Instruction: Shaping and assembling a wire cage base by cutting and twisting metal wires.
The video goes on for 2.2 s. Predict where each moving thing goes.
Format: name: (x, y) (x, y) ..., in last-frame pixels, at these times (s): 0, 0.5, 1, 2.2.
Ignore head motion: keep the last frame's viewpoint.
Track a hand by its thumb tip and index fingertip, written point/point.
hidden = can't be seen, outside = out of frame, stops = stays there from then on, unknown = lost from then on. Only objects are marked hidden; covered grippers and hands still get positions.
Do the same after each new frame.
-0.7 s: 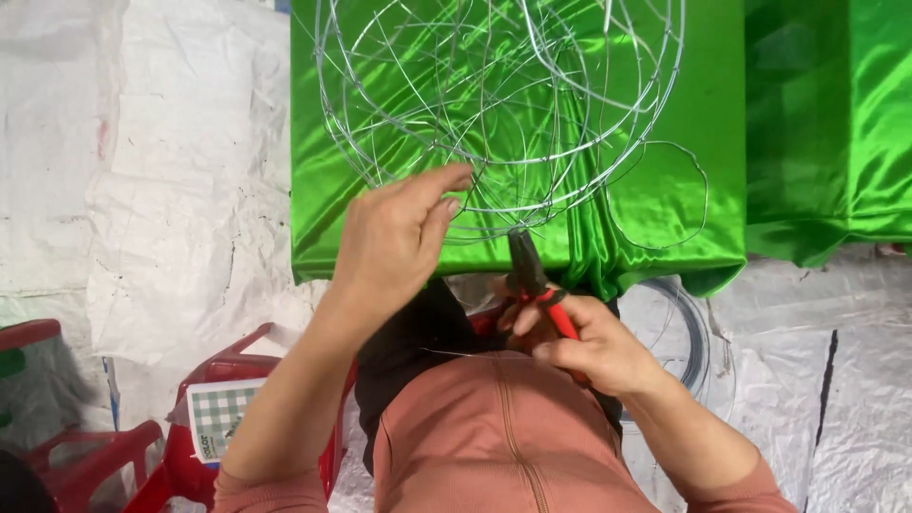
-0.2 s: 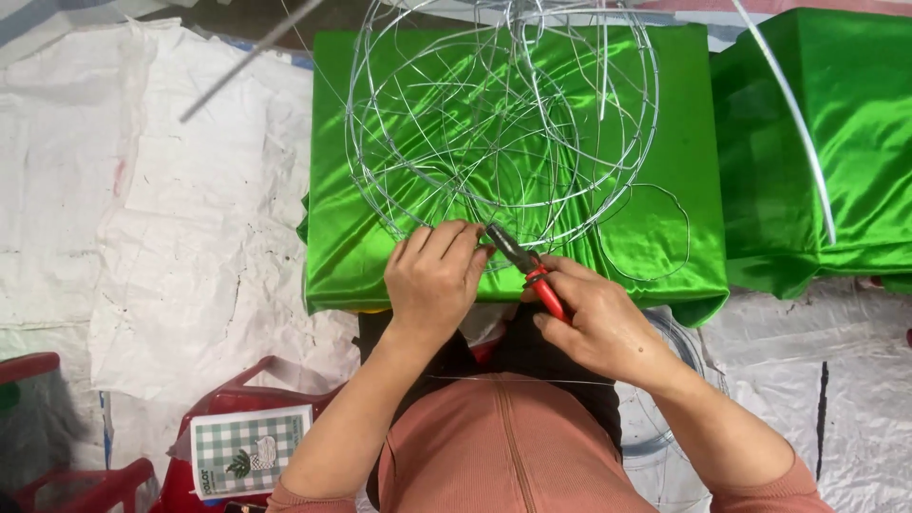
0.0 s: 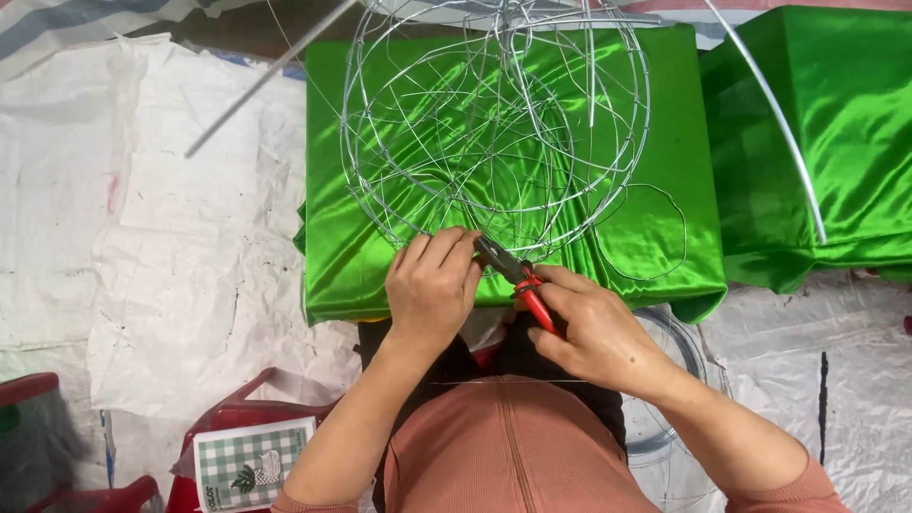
red-handled pliers: (522, 279) (534, 272) (644, 269) (632, 190)
round silver wire cage frame: (494, 125) (494, 123) (494, 110) (501, 74)
left hand: (475, 250)/(472, 237) (476, 242)/(474, 247) (457, 242)/(455, 223) outside
right hand: (529, 338)/(533, 311) (562, 315)/(575, 301) (660, 315)/(645, 305) (620, 212)/(634, 202)

